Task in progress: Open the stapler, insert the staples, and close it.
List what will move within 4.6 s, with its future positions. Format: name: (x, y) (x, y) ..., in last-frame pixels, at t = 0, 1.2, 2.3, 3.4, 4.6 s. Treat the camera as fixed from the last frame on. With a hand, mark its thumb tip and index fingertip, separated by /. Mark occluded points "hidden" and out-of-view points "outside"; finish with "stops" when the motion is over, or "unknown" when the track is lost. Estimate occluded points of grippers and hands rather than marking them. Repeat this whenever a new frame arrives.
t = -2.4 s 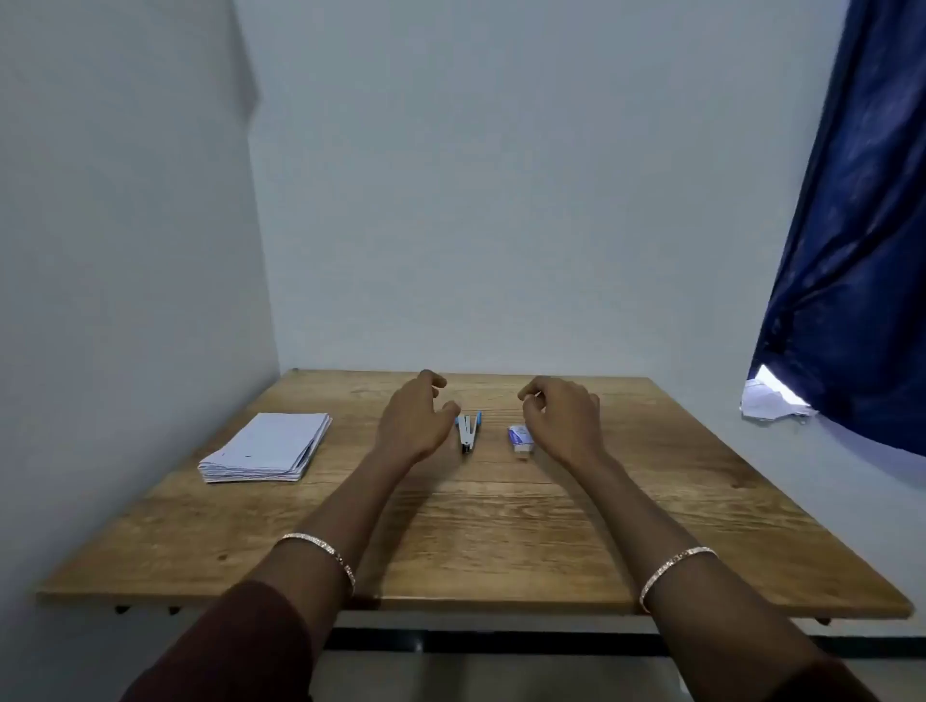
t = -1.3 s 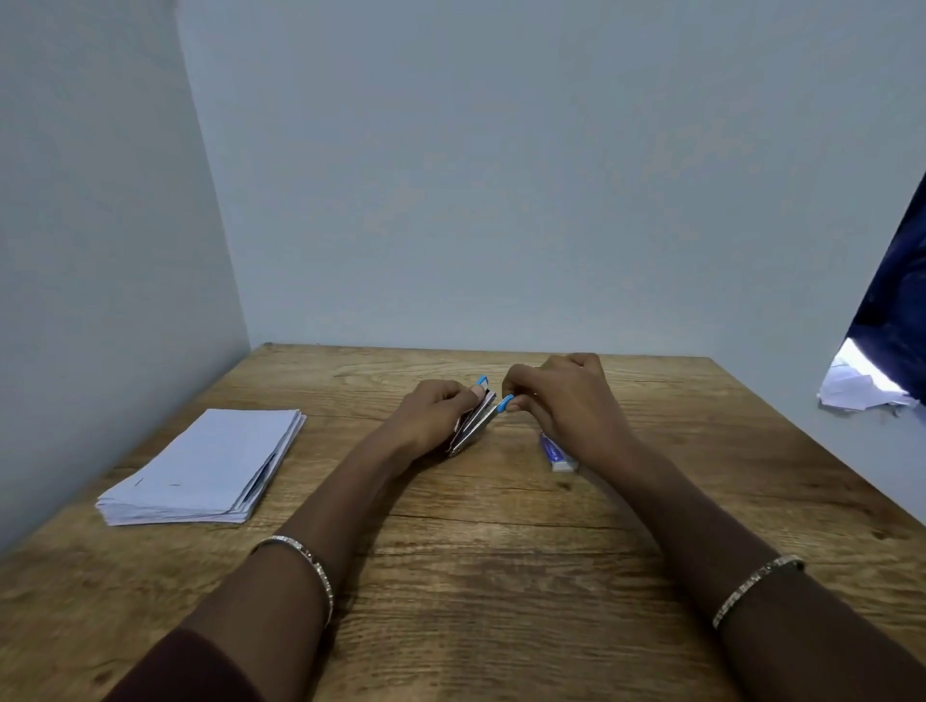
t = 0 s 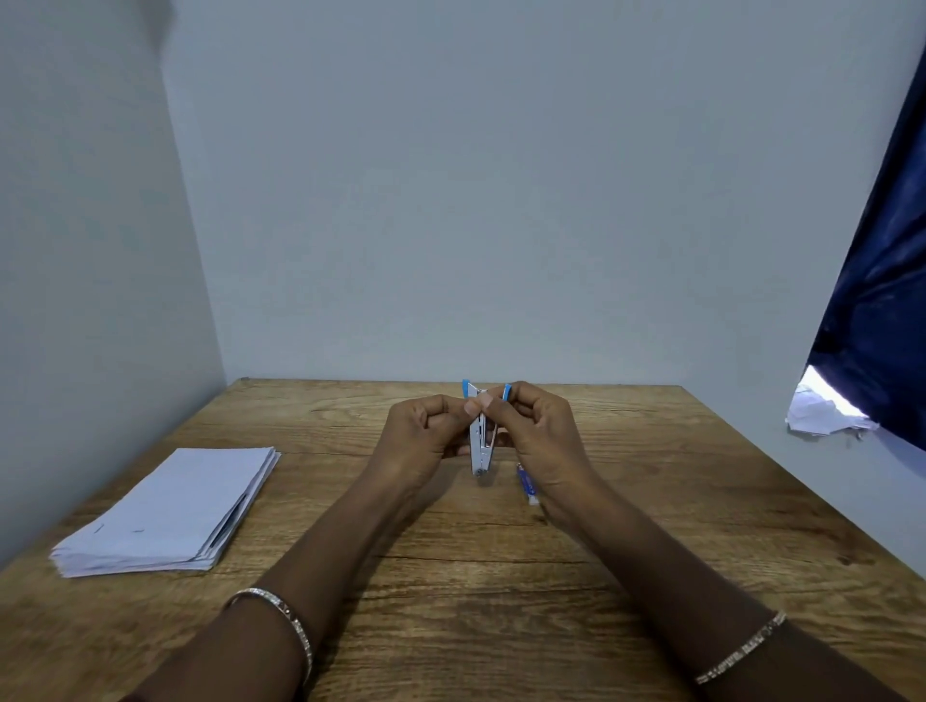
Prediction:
blue and silver stapler: (482, 430) (497, 417) (454, 456) (456, 470) (462, 475)
left hand: (483, 398)/(487, 419) (457, 373)/(474, 389) (453, 395)/(475, 419) (459, 407)/(478, 443) (459, 412)/(494, 427)
right hand: (481, 394)/(476, 404) (529, 371)/(529, 370) (497, 388)/(488, 367) (472, 414)/(466, 408) (472, 423)/(473, 423)

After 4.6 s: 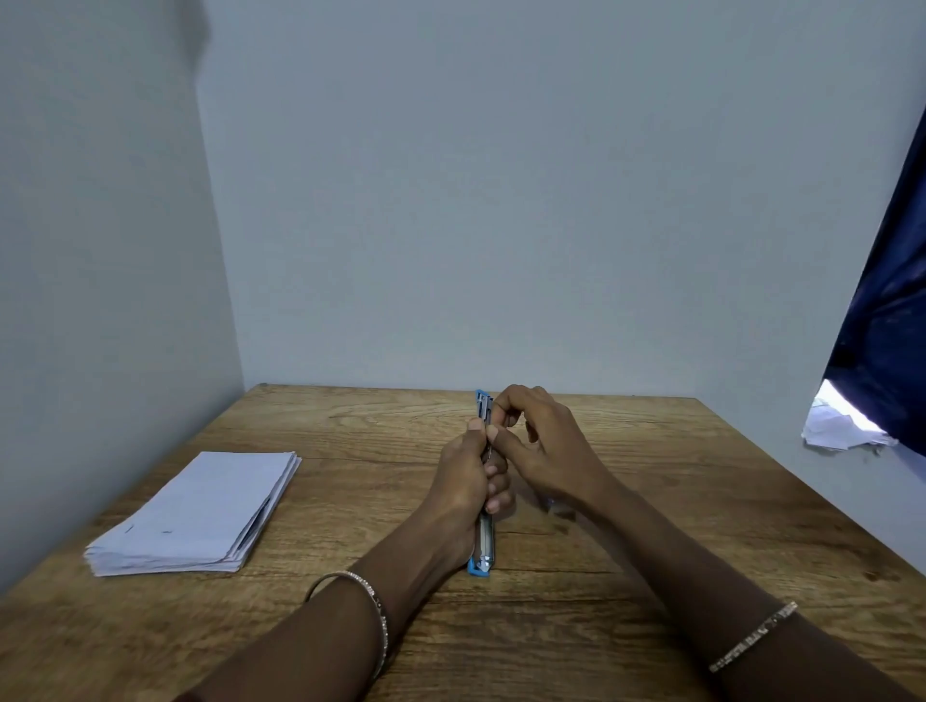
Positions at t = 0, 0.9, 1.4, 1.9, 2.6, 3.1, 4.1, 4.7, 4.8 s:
blue and silver stapler: (483, 482) (468, 470) (472, 471) (461, 467) (458, 467) (470, 467) (472, 479) stops
left hand: (480, 419)/(514, 435) (465, 415)/(499, 429) (471, 411)/(494, 445) (457, 413)/(478, 441) (457, 413)/(480, 433) (473, 411)/(506, 439) (481, 424)/(506, 442) (482, 412)/(500, 441) (493, 416)/(501, 440)
right hand: (493, 430)/(494, 430) (482, 430)/(471, 407) (491, 417)/(477, 400) (480, 437)/(484, 435) (476, 427)/(483, 423) (482, 437)/(492, 425) (483, 451)/(488, 454) (581, 443)/(579, 446) (594, 453)/(589, 454)

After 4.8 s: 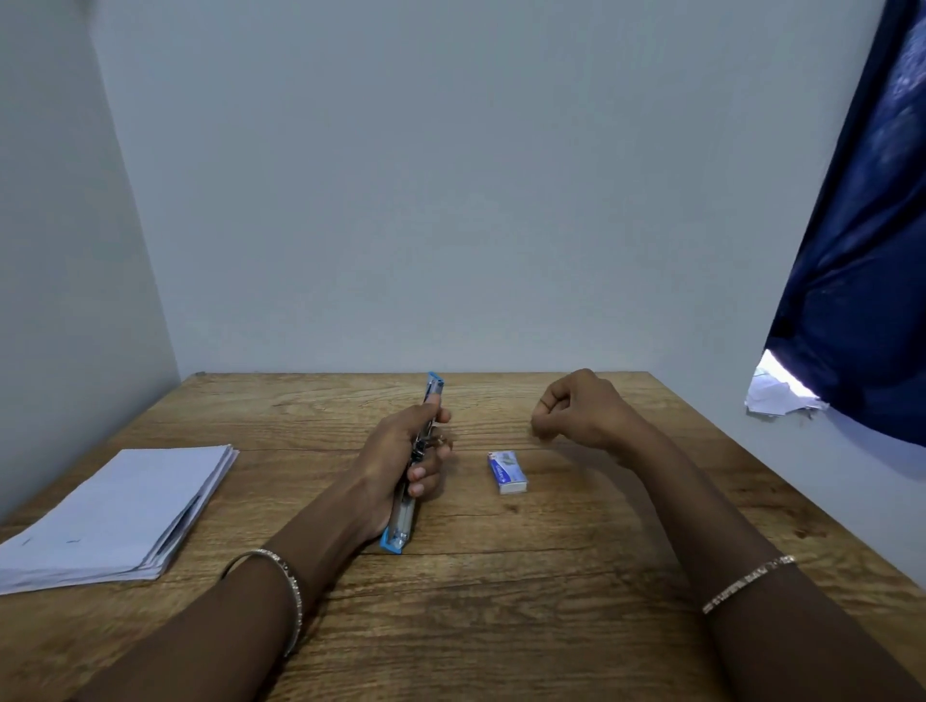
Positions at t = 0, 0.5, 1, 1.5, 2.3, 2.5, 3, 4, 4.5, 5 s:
blue and silver stapler: (415, 462) (409, 463) (405, 469) (402, 466) (383, 452) (378, 452) (383, 452) (381, 455) (400, 465) (397, 470)
small blue and white staple box: (506, 472) (506, 472) (497, 450) (450, 404) (424, 388) (419, 385) (427, 387) (419, 392) (442, 402) (496, 442)
strip of metal staples: hidden hidden hidden hidden hidden (447, 389) (451, 399) (469, 403) (480, 396) (490, 390)
left hand: (439, 397)/(449, 422) (446, 427)/(444, 416) (463, 425)/(454, 415) (445, 397)/(450, 388) (410, 382)/(403, 372) (406, 385)/(398, 380) (413, 389)/(406, 380) (409, 385)/(400, 376) (438, 405)/(433, 381) (431, 412)/(439, 405)
right hand: (544, 430)/(539, 431) (531, 442)/(530, 422) (496, 473)/(481, 424) (452, 427)/(451, 373) (470, 411)/(462, 404) (477, 411)/(462, 398) (460, 402)/(452, 395) (468, 386)/(461, 393) (461, 392)/(456, 396) (506, 427)/(505, 432)

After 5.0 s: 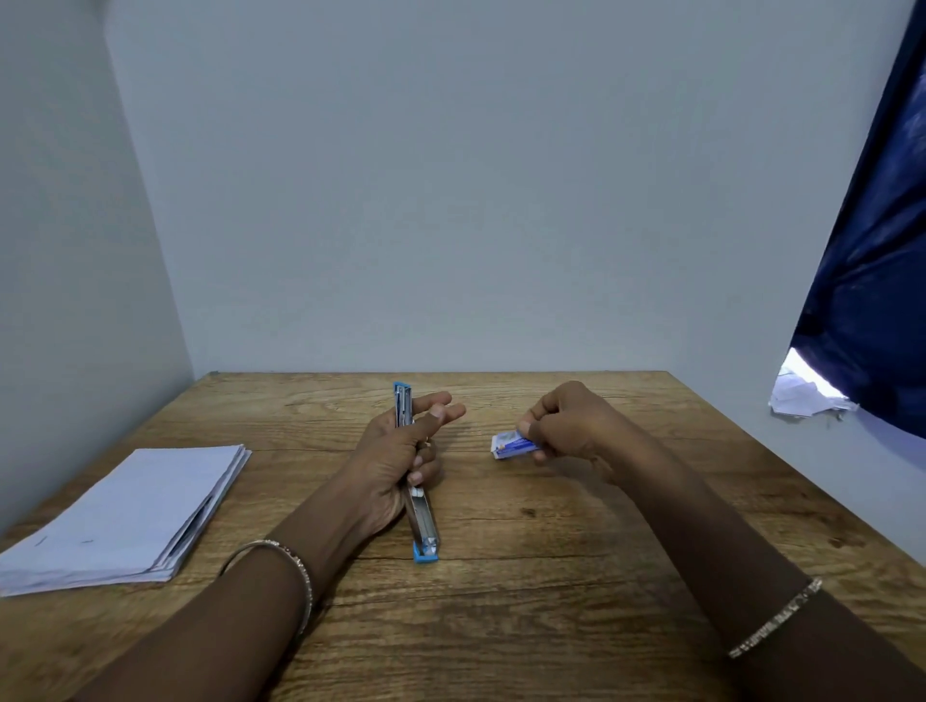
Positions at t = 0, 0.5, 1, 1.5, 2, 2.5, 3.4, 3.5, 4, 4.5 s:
blue and silver stapler: (412, 472) (420, 476) (446, 480) (452, 478) (452, 473) (450, 470) (452, 472) (453, 476) (469, 490) (474, 487)
strip of metal staples: (507, 390) (518, 384) (448, 416) (446, 429) (442, 423) (440, 416) (440, 431) (442, 433) (458, 427) (460, 425)
left hand: (446, 413)/(454, 406) (419, 389)/(450, 413) (437, 397)/(474, 412) (444, 395)/(469, 409) (442, 387)/(466, 398) (432, 386)/(455, 397) (437, 390)/(459, 402) (439, 393)/(461, 405) (457, 405)/(509, 404) (458, 406)/(518, 406)
right hand: (524, 429)/(523, 434) (522, 382)/(515, 387) (456, 421)/(452, 407) (452, 440)/(453, 423) (449, 432)/(447, 421) (449, 420)/(454, 410) (450, 440)/(443, 423) (451, 443)/(445, 427) (459, 435)/(474, 421) (468, 419)/(462, 414)

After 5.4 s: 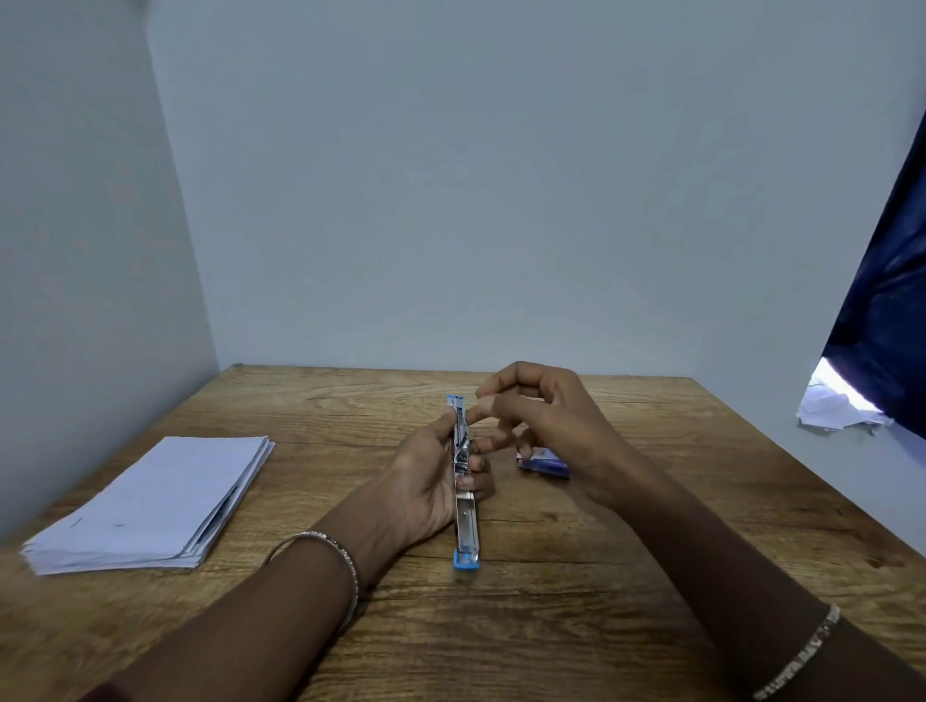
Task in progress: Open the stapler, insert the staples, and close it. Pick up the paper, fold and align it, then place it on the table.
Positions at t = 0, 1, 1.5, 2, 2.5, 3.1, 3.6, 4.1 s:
blue and silver stapler: (463, 479) (464, 473) (429, 446) (469, 405) (477, 403) (474, 401) (472, 448) (471, 469)
left hand: (459, 410)/(497, 420) (458, 403)/(496, 410) (409, 387)/(446, 381) (459, 391)/(495, 389) (479, 385)/(475, 362) (470, 386)/(473, 364) (419, 381)/(435, 387) (407, 400)/(424, 392)
right hand: (485, 405)/(481, 400) (498, 405)/(477, 401) (454, 475)/(431, 443) (473, 403)/(478, 394) (474, 407)/(460, 382) (474, 405)/(465, 381) (459, 449)/(472, 429) (456, 438)/(474, 412)

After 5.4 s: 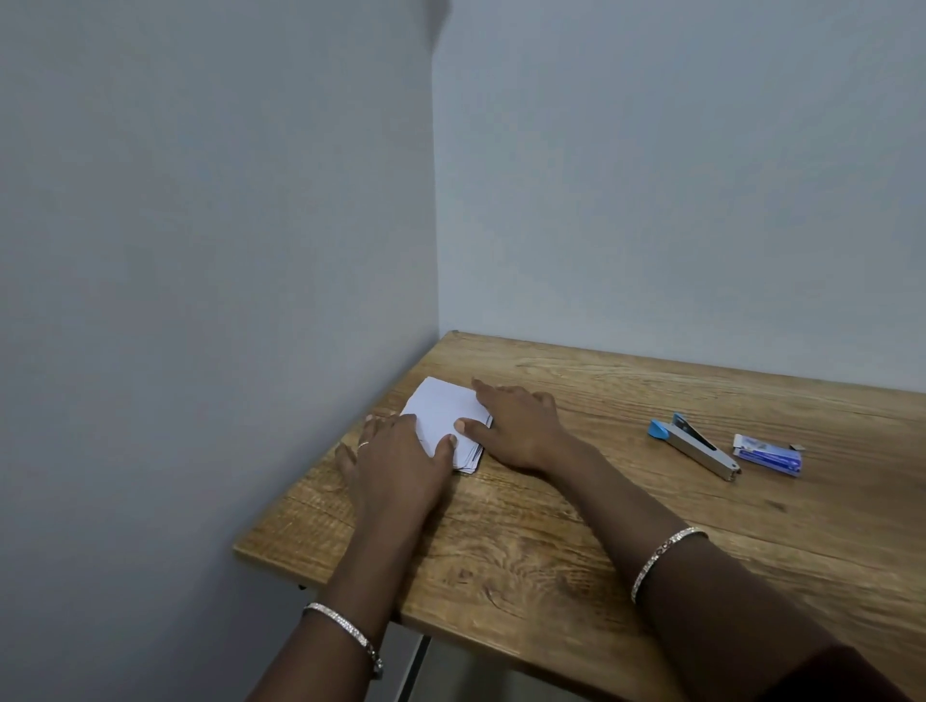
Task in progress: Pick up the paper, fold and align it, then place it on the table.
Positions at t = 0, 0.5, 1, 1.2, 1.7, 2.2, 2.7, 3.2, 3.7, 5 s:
white paper sheet with printed back: (443, 418) (426, 402) (449, 380) (457, 368) (595, 356) (683, 368) (674, 395) (679, 392) (671, 382) (647, 419)
left hand: (444, 430)/(412, 418) (449, 424)/(400, 405) (437, 410)/(398, 396) (424, 404)/(394, 391) (539, 338)/(532, 340) (646, 356)/(644, 352) (616, 364)/(643, 357) (652, 382)/(639, 369) (645, 373)/(627, 356) (658, 387)/(652, 393)
right hand: (459, 416)/(475, 376) (459, 420)/(443, 373) (466, 407)/(488, 369) (482, 384)/(486, 381) (625, 359)/(622, 357) (714, 362)/(721, 350) (704, 389)/(698, 382) (722, 379)/(701, 376) (696, 380)/(707, 360) (670, 409)/(672, 366)

